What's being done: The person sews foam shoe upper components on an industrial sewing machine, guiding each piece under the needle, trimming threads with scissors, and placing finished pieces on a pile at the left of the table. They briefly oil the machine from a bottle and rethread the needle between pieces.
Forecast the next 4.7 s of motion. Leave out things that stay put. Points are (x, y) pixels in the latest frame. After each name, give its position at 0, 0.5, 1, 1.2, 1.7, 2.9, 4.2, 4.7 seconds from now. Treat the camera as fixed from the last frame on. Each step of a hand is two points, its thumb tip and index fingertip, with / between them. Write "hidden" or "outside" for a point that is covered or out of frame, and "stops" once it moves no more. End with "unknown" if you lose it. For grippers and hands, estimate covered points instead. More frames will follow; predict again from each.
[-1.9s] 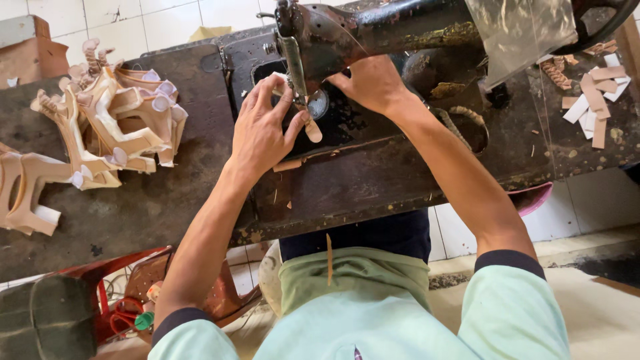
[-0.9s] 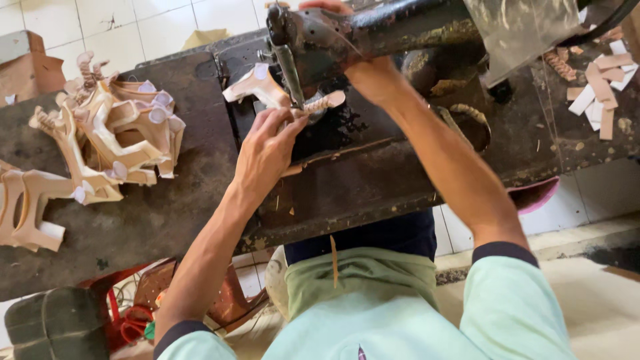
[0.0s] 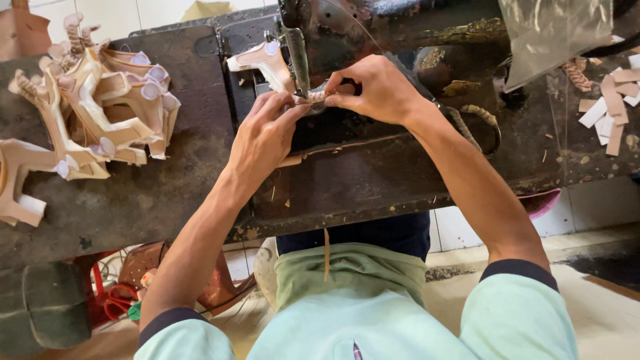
beige shoe upper with braided strap: (270, 66) (272, 58) (271, 55) (270, 55) (263, 65) (290, 108) (263, 62) (263, 62)
left hand: (291, 123)/(307, 104) (290, 104)/(287, 88) (288, 103)/(286, 89) (288, 104)/(287, 91) (294, 100)/(286, 87) (315, 121)/(292, 91) (203, 112)/(179, 95) outside
right hand: (329, 103)/(328, 89) (327, 100)/(330, 88) (327, 95)/(327, 84) (325, 94)/(326, 83) (326, 73)/(332, 67) (345, 75)/(355, 62) (515, 22)/(520, 7) (319, 188)/(322, 181)

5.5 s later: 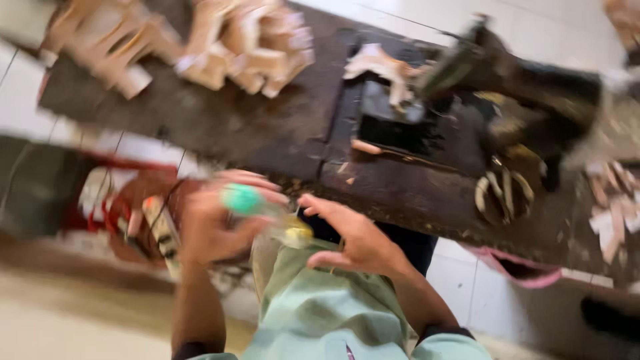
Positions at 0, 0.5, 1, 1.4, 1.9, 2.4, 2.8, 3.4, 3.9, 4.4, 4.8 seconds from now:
oil bottle with green cap: (270, 216) (366, 209) (366, 176) (366, 178) (348, 198) (138, 203) (148, 217) (155, 212) stops
beige foam shoe upper: (125, 45) (125, 45) (125, 45) (125, 45) (125, 45) (125, 45) (125, 45) (125, 45) (132, 24) outside (367, 119)
left hand: (265, 222)/(268, 203) (372, 139)/(372, 101) (358, 119)/(348, 98) (357, 120)/(349, 98) (364, 120)/(364, 91) (165, 194)/(145, 187) (170, 206)/(147, 201) (46, 209)/(7, 215) outside outside (352, 132)/(343, 120)
right hand: (316, 253)/(315, 199) (375, 209)/(363, 192) (388, 161)/(361, 151) (387, 164)/(360, 158) (344, 211)/(346, 176) (275, 178)/(291, 129) (288, 176)/(299, 136) (288, 176)/(298, 135) (287, 175)/(298, 134) (288, 174)/(298, 134) (354, 145)/(361, 128)

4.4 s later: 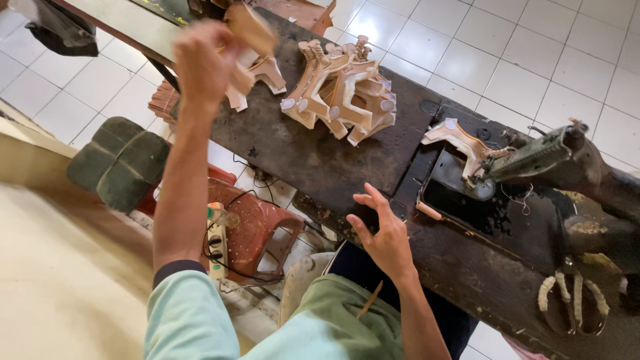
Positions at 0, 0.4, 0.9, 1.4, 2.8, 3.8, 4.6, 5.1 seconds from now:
beige shoe upper with braided strap: (464, 141) (464, 141) (464, 141) (464, 141) (464, 141) (464, 141) (464, 141) (480, 124)
beige foam shoe upper: (245, 42) (438, 187) (462, 233) (458, 243) (472, 230) (486, 221) (488, 207) (489, 200)
large scissors with wrapped handles: (570, 282) (570, 282) (570, 282) (570, 282) (570, 282) (570, 282) (565, 281) (525, 226)
left hand: (243, 37)/(236, 31) (424, 196)/(418, 183) (455, 234)/(456, 230) (453, 242)/(451, 233) (451, 217)/(457, 209) (465, 203)/(468, 198) (457, 191)/(462, 184) (481, 130)/(490, 119)
right hand: (349, 217)/(368, 184) (421, 207)/(432, 194) (455, 239)/(458, 234) (454, 244)/(456, 232) (494, 181)/(498, 190) (540, 229)/(560, 210) (556, 298)/(590, 284) (501, 230)/(532, 223)

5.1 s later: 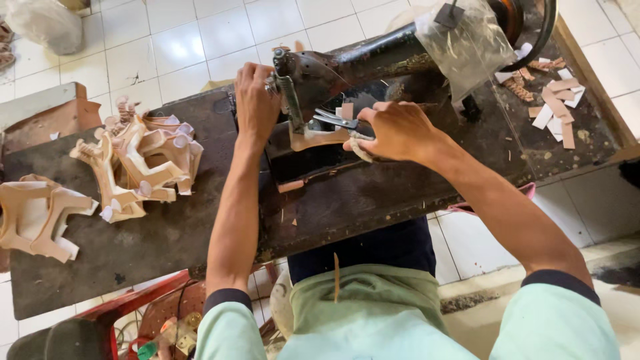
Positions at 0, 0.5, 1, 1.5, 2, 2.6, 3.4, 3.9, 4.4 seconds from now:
beige shoe upper with braided strap: (270, 84) (182, 68) (80, 143) (121, 143) stops
beige foam shoe upper: (322, 138) (322, 138) (322, 138) (327, 132) (323, 123) (331, 120) (325, 137) (323, 140) (314, 144)
large scissors with wrapped handles: (362, 130) (374, 134) (412, 142) (434, 141) stops
left hand: (277, 86)/(273, 73) (165, 75)/(168, 82) (91, 128)/(85, 132) (313, 146)/(313, 127) (313, 142)/(312, 126) (326, 133)/(327, 119) (330, 160)/(329, 139) (326, 165)/(325, 143) (308, 163)/(309, 150)
right hand: (349, 149)/(367, 122) (370, 144)/(380, 119) (408, 150)/(421, 123) (354, 145)/(360, 117) (323, 133)/(320, 122) (330, 133)/(330, 123) (333, 103)/(336, 108) (329, 110)/(322, 106) (333, 113)/(336, 116)

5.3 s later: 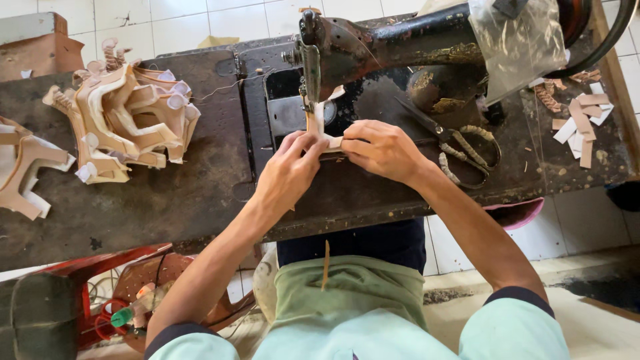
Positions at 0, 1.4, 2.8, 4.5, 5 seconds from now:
beige foam shoe upper: (318, 130) (324, 115) (276, 111) (280, 98) (276, 92)
left hand: (316, 160)/(323, 141) (310, 134)/(318, 125) (305, 134)/(299, 127) (266, 91)/(247, 73) (259, 88)/(241, 75)
right hand: (347, 155)/(345, 146) (346, 148)/(329, 135) (339, 89)/(330, 85) unknown

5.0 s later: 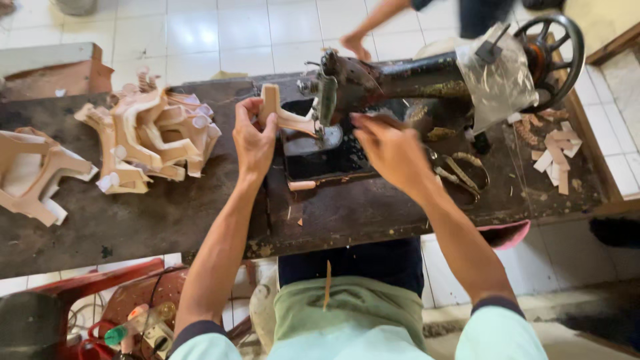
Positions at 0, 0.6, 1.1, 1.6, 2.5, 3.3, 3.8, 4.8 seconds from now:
beige foam shoe upper: (288, 119) (285, 136) (286, 137) (286, 137) (286, 137) (286, 137) (286, 137) (308, 155)
small braided tan strap: hidden hidden hidden hidden (544, 121) (407, 189) (388, 191) (352, 182)
left hand: (273, 115)/(258, 102) (273, 147)/(250, 122) (288, 172)/(287, 164) (286, 171)/(284, 163) (291, 167)/(289, 162) (406, 206)/(404, 190) (384, 203)/(386, 186) (312, 137)/(309, 115)
right hand: (365, 128)/(369, 130) (343, 135)/(344, 119) (347, 187)/(350, 160) (554, 158)/(545, 157) (546, 115)/(548, 111) (416, 200)/(419, 187) (396, 201)/(402, 193) (360, 184)/(358, 176)

